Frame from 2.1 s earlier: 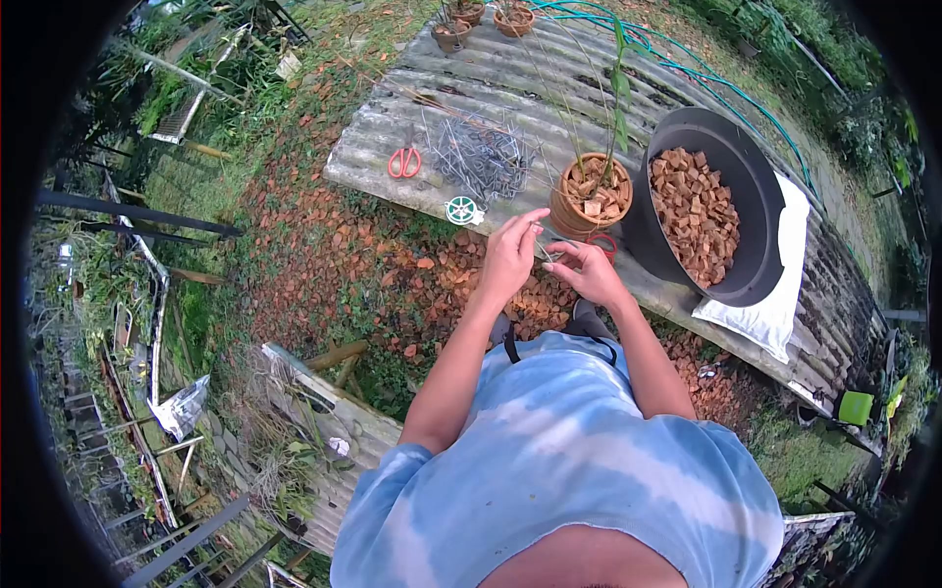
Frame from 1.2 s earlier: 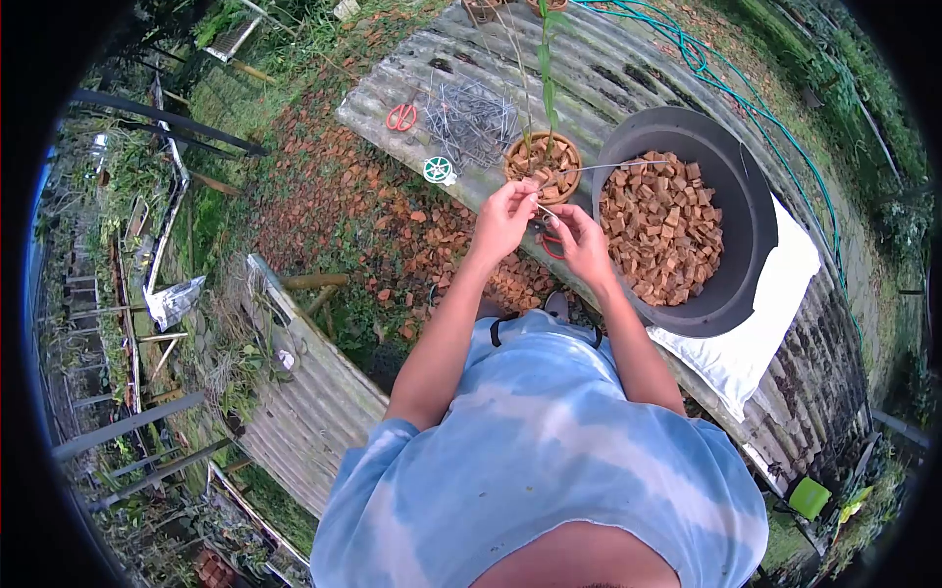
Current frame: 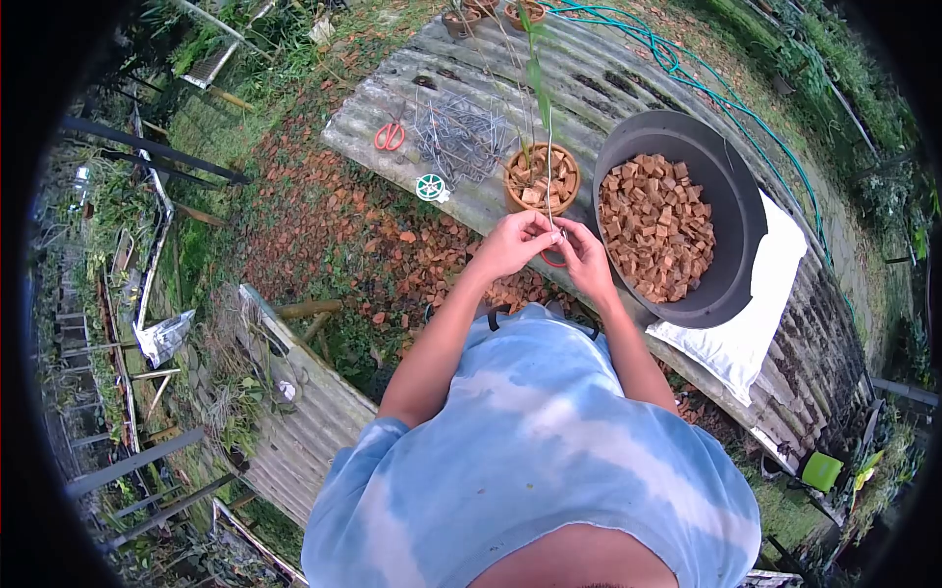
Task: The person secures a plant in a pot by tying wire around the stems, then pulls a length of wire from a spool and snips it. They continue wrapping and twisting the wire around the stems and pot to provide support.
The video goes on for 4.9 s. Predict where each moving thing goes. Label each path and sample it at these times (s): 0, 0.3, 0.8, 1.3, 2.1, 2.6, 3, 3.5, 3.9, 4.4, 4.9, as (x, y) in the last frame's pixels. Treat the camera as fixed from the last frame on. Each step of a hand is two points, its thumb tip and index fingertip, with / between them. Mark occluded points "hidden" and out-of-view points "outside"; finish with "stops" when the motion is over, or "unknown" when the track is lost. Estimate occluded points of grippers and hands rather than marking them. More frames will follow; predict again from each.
thin metal wire: (549, 179) (557, 189) (566, 171) (558, 197) (553, 186) (544, 194) (550, 171) (545, 179) (542, 182) (546, 179) (534, 182)
left hand: (555, 237)/(551, 235) (562, 252)/(555, 252) (567, 232)/(562, 236) (569, 260)/(562, 264) (564, 241)/(560, 247) (564, 253)/(560, 257) (559, 198)/(556, 204) (544, 196)/(540, 203) (507, 185)/(497, 186) (515, 185)/(503, 178) (522, 191)/(505, 173)
right hand: (556, 238)/(553, 224) (556, 248)/(553, 237) (560, 239)/(557, 226) (559, 262)/(556, 248) (568, 250)/(561, 229) (567, 261)/(559, 239) (560, 220)/(562, 203) (555, 215)/(554, 206) stops

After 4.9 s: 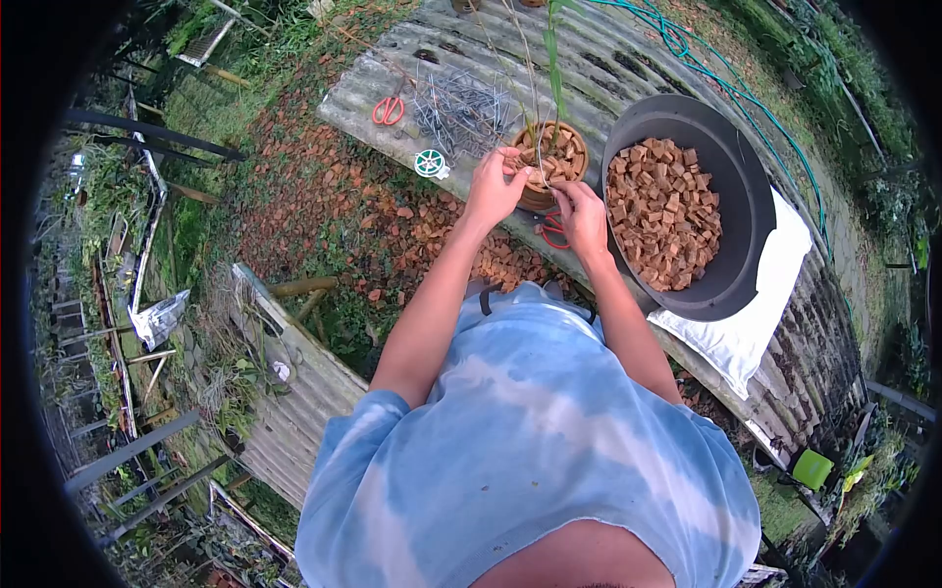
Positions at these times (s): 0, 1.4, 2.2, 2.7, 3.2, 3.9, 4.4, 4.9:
thin metal wire: (540, 162) (547, 184) (546, 188) (532, 188) (538, 189) hidden hidden hidden
left hand: (527, 171)/(510, 151) (535, 173)/(535, 169) (541, 172)/(537, 169) (513, 173)/(502, 169) (518, 166)/(516, 129) (556, 169)/(532, 120) (559, 159)/(545, 128) (554, 160)/(543, 134)

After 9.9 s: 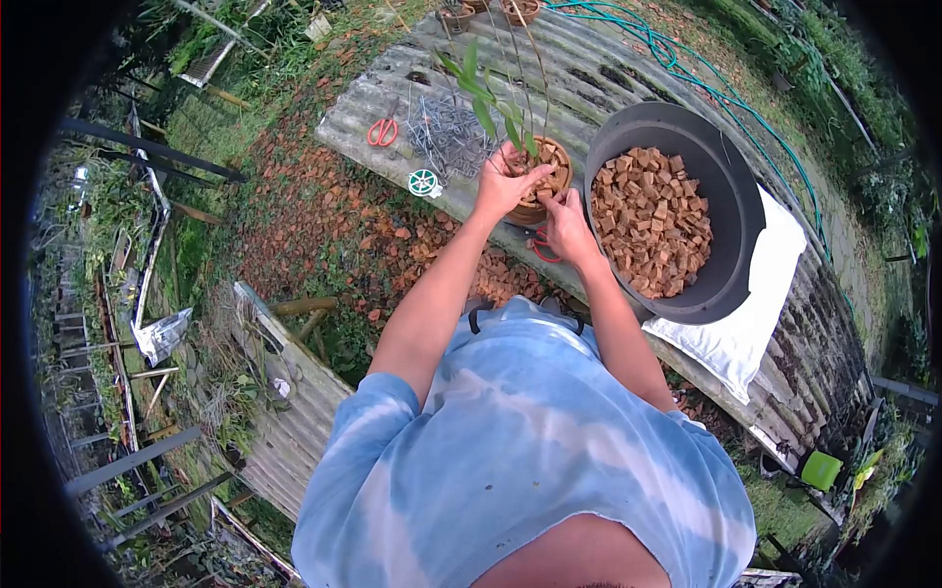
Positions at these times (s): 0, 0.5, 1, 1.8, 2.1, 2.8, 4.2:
orchid plant with long stems: (523, 140) (524, 138) (536, 138) (532, 135) (540, 140) (533, 144) (548, 152)
left hand: (548, 169)/(531, 146) (553, 167)/(530, 139) (552, 168)/(524, 138) (547, 156)/(526, 132) (553, 173)/(538, 150) (542, 187)/(526, 158) (541, 190)/(526, 162)

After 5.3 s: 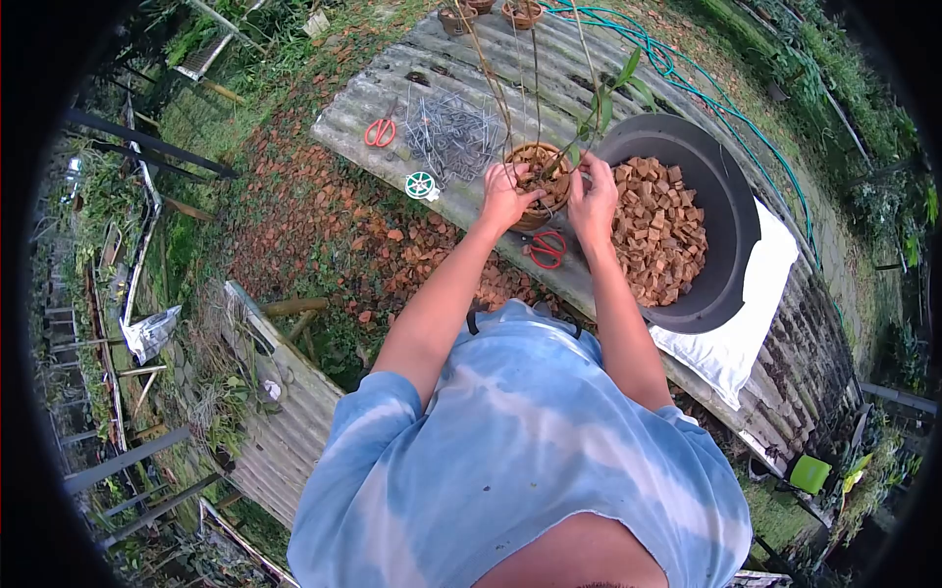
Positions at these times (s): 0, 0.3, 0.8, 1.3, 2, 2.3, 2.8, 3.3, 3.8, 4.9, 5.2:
right hand: (573, 167)/(583, 152) (553, 154)/(557, 145) (535, 151)/(542, 149) (532, 149)/(545, 145) (537, 142)/(546, 142) (541, 145)/(546, 144) (546, 145)/(550, 134) (538, 142)/(537, 128) (539, 142)/(540, 130) (540, 153)/(538, 146) (545, 168)/(559, 145)

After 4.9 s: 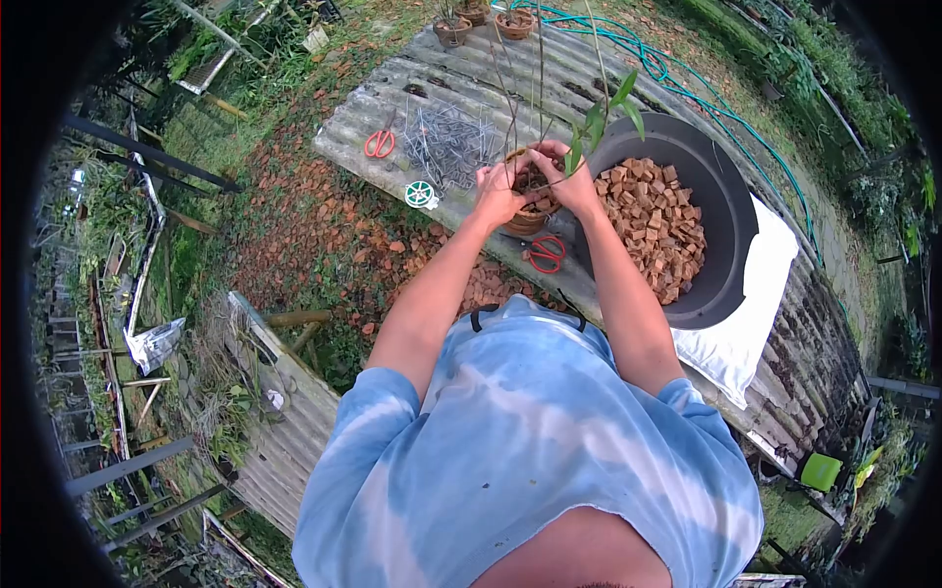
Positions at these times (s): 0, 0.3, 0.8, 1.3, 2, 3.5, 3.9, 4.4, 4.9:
left hand: (541, 198)/(532, 161) (538, 197)/(530, 162) (538, 200)/(529, 163) (539, 199)/(531, 167) (538, 198)/(530, 167) (530, 197)/(530, 168) (525, 189)/(530, 169) (523, 188)/(517, 163) (528, 196)/(522, 166)
right hand: (533, 154)/(531, 149) (539, 169)/(552, 147) (544, 220)/(551, 217) (538, 226)/(551, 213) (539, 224)/(547, 220) (521, 197)/(572, 163) (506, 181)/(528, 151) (509, 172)/(519, 157) (509, 188)/(546, 146)

